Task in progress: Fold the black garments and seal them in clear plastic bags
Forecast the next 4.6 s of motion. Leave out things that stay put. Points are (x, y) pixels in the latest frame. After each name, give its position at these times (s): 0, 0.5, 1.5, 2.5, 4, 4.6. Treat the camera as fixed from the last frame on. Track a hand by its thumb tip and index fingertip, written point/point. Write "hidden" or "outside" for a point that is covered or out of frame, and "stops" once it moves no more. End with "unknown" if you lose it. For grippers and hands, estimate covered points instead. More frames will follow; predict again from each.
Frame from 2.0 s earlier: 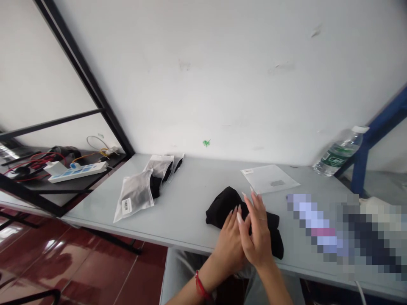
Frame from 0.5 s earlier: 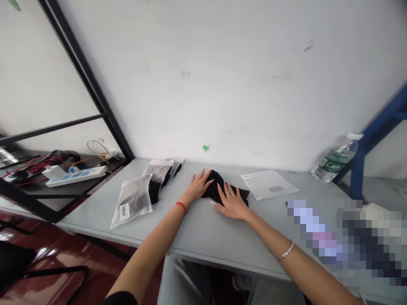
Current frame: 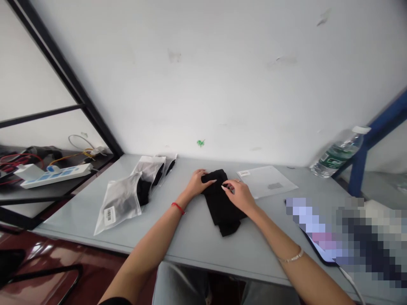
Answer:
black fabric garments: (223, 202) (226, 204) (229, 213) (229, 198) (241, 193) (218, 198)
clear plastic bag with label: (267, 181) (267, 181) (267, 181) (267, 181) (217, 174) (219, 174)
left hand: (214, 180)/(210, 174) (212, 191)/(204, 179) (214, 215)/(229, 209) (216, 188)/(213, 173) (211, 184)/(214, 187) (208, 185)/(213, 185)
right hand: (224, 186)/(223, 184) (224, 184)/(231, 177) (248, 216)/(232, 204) (216, 225)/(217, 188) (241, 204)/(229, 183) (227, 204)/(210, 197)

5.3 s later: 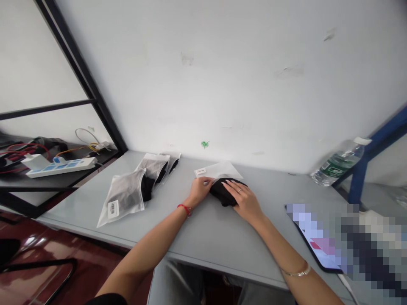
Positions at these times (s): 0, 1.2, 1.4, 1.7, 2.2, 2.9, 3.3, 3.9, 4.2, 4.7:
black fabric garments: (226, 191) (230, 189) (230, 188) (234, 185) (232, 184) (230, 182) (230, 184) (233, 186) (230, 185) (235, 189)
left hand: (213, 180)/(216, 181) (220, 183)/(224, 182) (221, 185)/(226, 184) (221, 184)/(226, 183) (223, 187)/(227, 186) (212, 186)/(212, 190) (213, 188)/(214, 191) (218, 191)/(218, 197) (219, 193)/(218, 199) (222, 193)/(222, 198)
right hand: (237, 200)/(223, 182) (228, 201)/(218, 184) (224, 198)/(220, 182) (230, 190)/(230, 173) (228, 191)/(230, 182) (231, 184)/(230, 177) (227, 190)/(224, 178) (228, 191)/(224, 184) (226, 193)/(221, 187) (228, 191)/(226, 188)

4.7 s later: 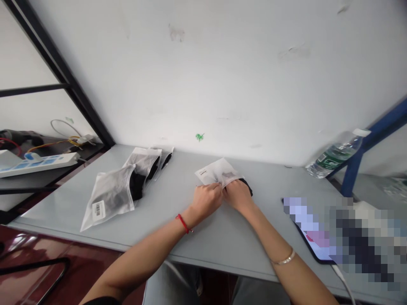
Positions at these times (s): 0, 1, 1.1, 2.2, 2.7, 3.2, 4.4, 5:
black fabric garments: (231, 184) (223, 178) (224, 177) (221, 178) (221, 179) (223, 176) (215, 181) (184, 173)
clear plastic bag with label: (218, 174) (216, 170) (218, 170) (216, 171) (218, 173) (219, 171) (205, 177) (176, 173)
left hand: (217, 190)/(218, 194) (208, 180)/(214, 175) (211, 182)/(216, 179) (214, 182)/(217, 180) (219, 184)/(224, 182) (210, 184)/(214, 174) (220, 193)/(219, 176) (198, 176)/(198, 165)
right hand: (224, 187)/(222, 183) (223, 186)/(215, 175) (225, 184)/(221, 174) (222, 190)/(215, 178) (225, 182)/(223, 174) (232, 182)/(230, 177) (229, 185)/(227, 181) (219, 194)/(216, 180)

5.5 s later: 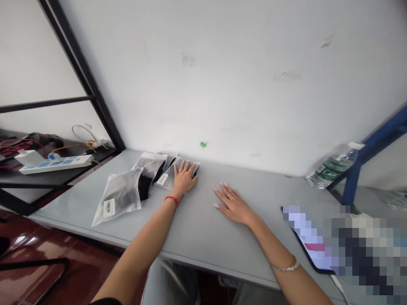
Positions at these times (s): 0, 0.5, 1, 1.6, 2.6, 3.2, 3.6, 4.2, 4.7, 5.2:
black fabric garments: (182, 173) (182, 172) (186, 175) (208, 182) (215, 187) (216, 188) (217, 190) (216, 201) (212, 201) (210, 205)
clear plastic bag with label: (177, 173) (177, 172) (180, 175) (201, 179) (207, 180) (209, 180) (209, 181) (211, 184) (210, 185) (197, 177)
left hand: (196, 175)/(194, 165) (196, 176)/(195, 165) (201, 178)/(199, 168) (214, 185)/(220, 181) (216, 181)/(223, 180) (215, 183)/(217, 173) (211, 183)/(214, 174) (208, 181)/(208, 174) (202, 178)/(201, 176) (184, 171)/(185, 169)

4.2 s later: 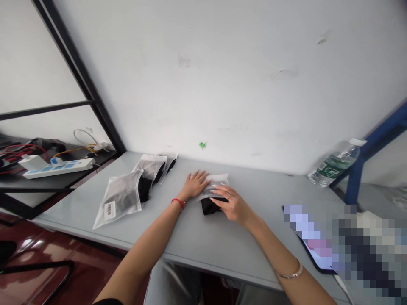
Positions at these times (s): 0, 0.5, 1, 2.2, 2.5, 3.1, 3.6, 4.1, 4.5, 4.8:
black fabric garments: (216, 202) (212, 202) (210, 205) (217, 222) (217, 221) (215, 202) (216, 194) (215, 200) (220, 200) (224, 208)
clear plastic bag with label: (211, 185) (209, 186) (196, 178) (231, 181) (249, 182) (271, 187) (278, 185) stops
left hand: (208, 182)/(208, 174) (202, 179)/(201, 177) (184, 172)/(185, 170) (217, 205)/(217, 182) (222, 212)/(222, 188) (214, 188)/(209, 178) (216, 192)/(210, 171) (210, 208)/(219, 185) (216, 193)/(217, 179) (216, 185)/(214, 179)
right hand: (221, 202)/(209, 201) (220, 207)/(209, 197) (220, 217)/(206, 206) (236, 194)/(236, 187) (271, 194)/(265, 186) (246, 195)/(249, 186) (228, 202)/(226, 183) (227, 201)/(220, 193) (234, 185)/(235, 197) (234, 186)/(234, 188)

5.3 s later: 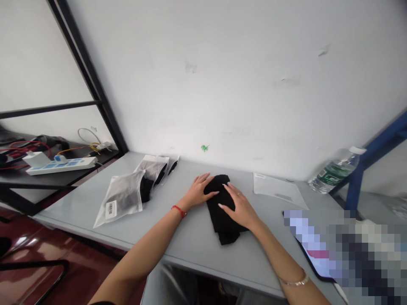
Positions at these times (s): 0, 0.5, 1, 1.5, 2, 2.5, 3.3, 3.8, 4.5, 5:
black fabric garments: (225, 209) (218, 204) (218, 197) (218, 192) (218, 193) (220, 193) (220, 196) (220, 199) (219, 198) (223, 210)
left hand: (216, 192)/(215, 177) (196, 176)/(203, 171) (218, 198)/(220, 181) (214, 190)/(212, 180) (217, 193)/(209, 186) (218, 219)/(217, 221) (220, 203)/(212, 181) (220, 198)/(213, 176) (215, 196)/(208, 176) (215, 214)/(213, 182)
right hand: (223, 203)/(224, 186) (226, 216)/(212, 203) (245, 196)/(235, 188) (229, 199)/(220, 191) (229, 198)/(227, 190) (239, 192)/(235, 189) (232, 232)/(225, 195) (230, 203)/(229, 186) (222, 211)/(225, 192) (223, 209)/(228, 185)

